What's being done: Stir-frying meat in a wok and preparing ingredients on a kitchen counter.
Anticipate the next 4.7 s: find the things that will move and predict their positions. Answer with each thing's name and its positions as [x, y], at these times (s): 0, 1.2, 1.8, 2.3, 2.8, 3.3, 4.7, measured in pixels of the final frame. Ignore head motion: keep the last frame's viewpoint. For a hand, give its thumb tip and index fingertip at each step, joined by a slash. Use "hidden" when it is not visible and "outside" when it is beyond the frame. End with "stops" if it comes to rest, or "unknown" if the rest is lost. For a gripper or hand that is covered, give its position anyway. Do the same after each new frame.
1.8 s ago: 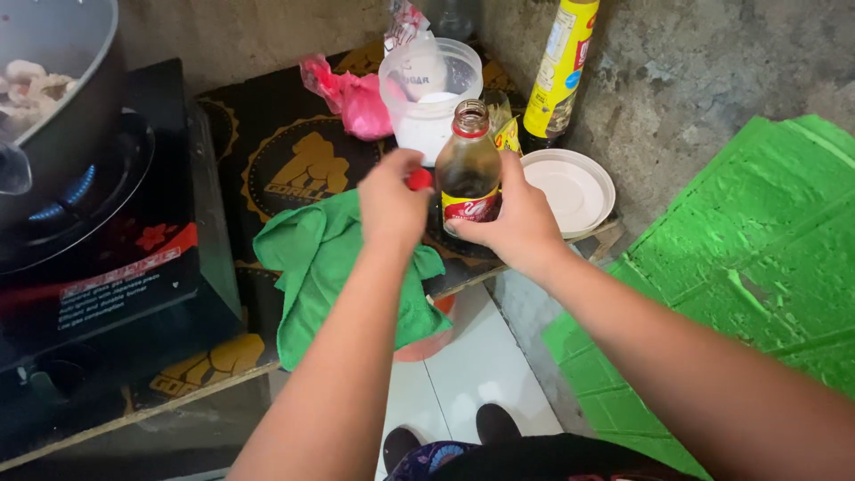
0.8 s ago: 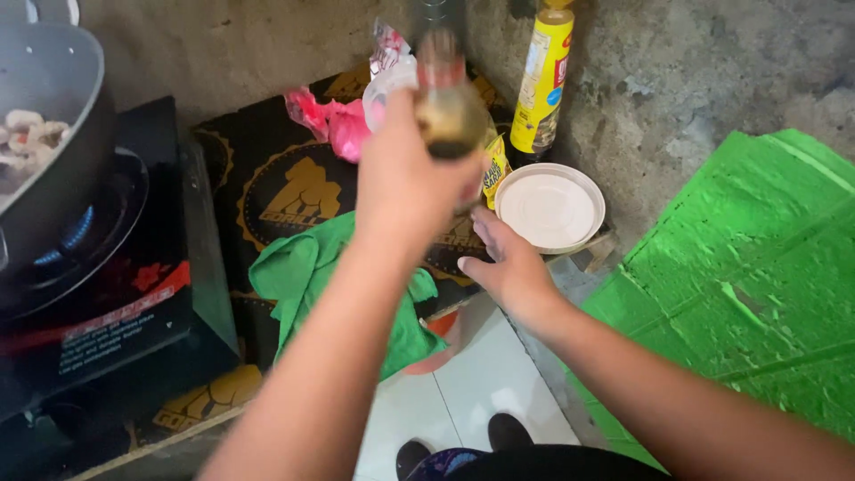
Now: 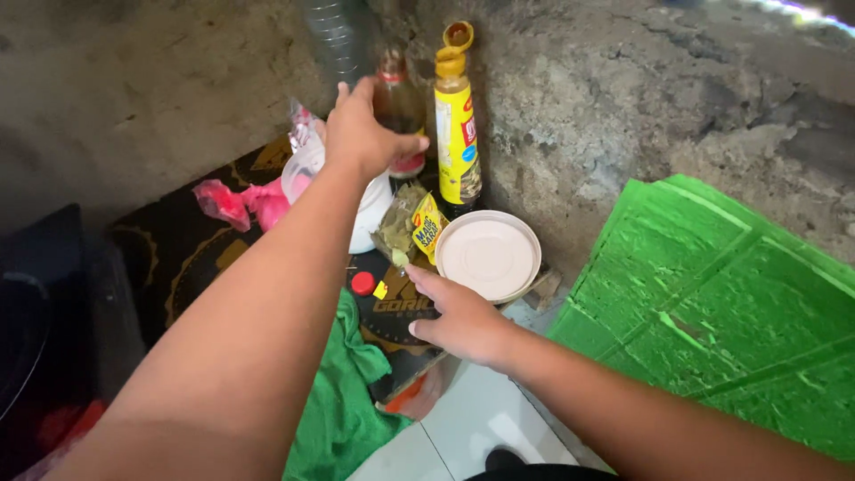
green cloth: [341, 394] [341, 394] [274, 379] [255, 436] [255, 436] [270, 397] outside
left hand: [422, 142]/[378, 81] [299, 427]/[281, 379] [291, 464]/[279, 412] [220, 446]/[224, 440] outside [290, 424]/[288, 392] outside
right hand: [413, 328]/[408, 263] [329, 392]/[283, 369] [303, 417]/[285, 383] [123, 329]/[146, 313] outside outside outside

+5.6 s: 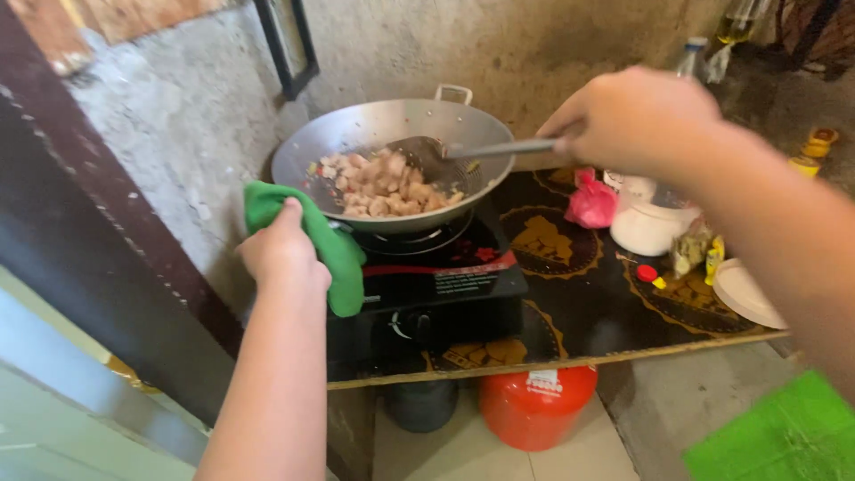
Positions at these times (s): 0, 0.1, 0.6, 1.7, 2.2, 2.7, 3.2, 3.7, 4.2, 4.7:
metal slotted spatula: [494, 148] [517, 141] [518, 163] [546, 128] [464, 191] [429, 133] [420, 167] [502, 171] [433, 162] [428, 139]
left hand: [292, 201]/[284, 208] [290, 200]/[290, 208] [287, 202]/[300, 201] [281, 201]/[299, 201] stops
right hand: [557, 157]/[549, 144] [599, 143]/[582, 128] [586, 147]/[571, 134] [633, 120]/[615, 100] [528, 197]/[515, 176] [470, 148]/[466, 133] [483, 172]/[470, 155] [598, 142]/[582, 131] [478, 175]/[474, 162] [469, 155]/[466, 139]

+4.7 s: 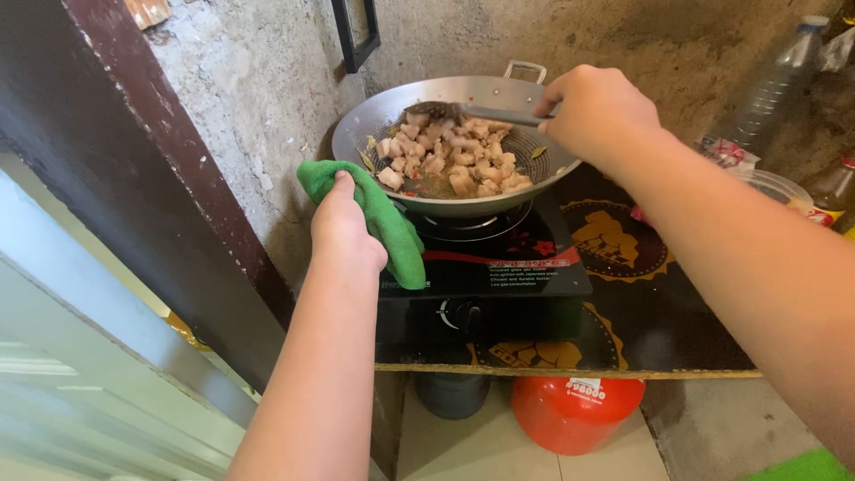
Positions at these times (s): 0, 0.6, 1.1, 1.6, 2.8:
green cloth: [374, 214] [376, 214] [373, 216] [373, 237] [619, 284]
metal slotted spatula: [497, 115] [556, 103] [564, 130] [574, 130] [589, 125]
left hand: [340, 170]/[360, 173] [340, 170]/[360, 174] [340, 169]/[359, 174] [331, 204]/[354, 205] [528, 271]/[550, 274]
right hand: [548, 133]/[545, 116] [627, 113]/[623, 96] [659, 135]/[645, 112] [662, 161]/[651, 130] [621, 161]/[612, 140]

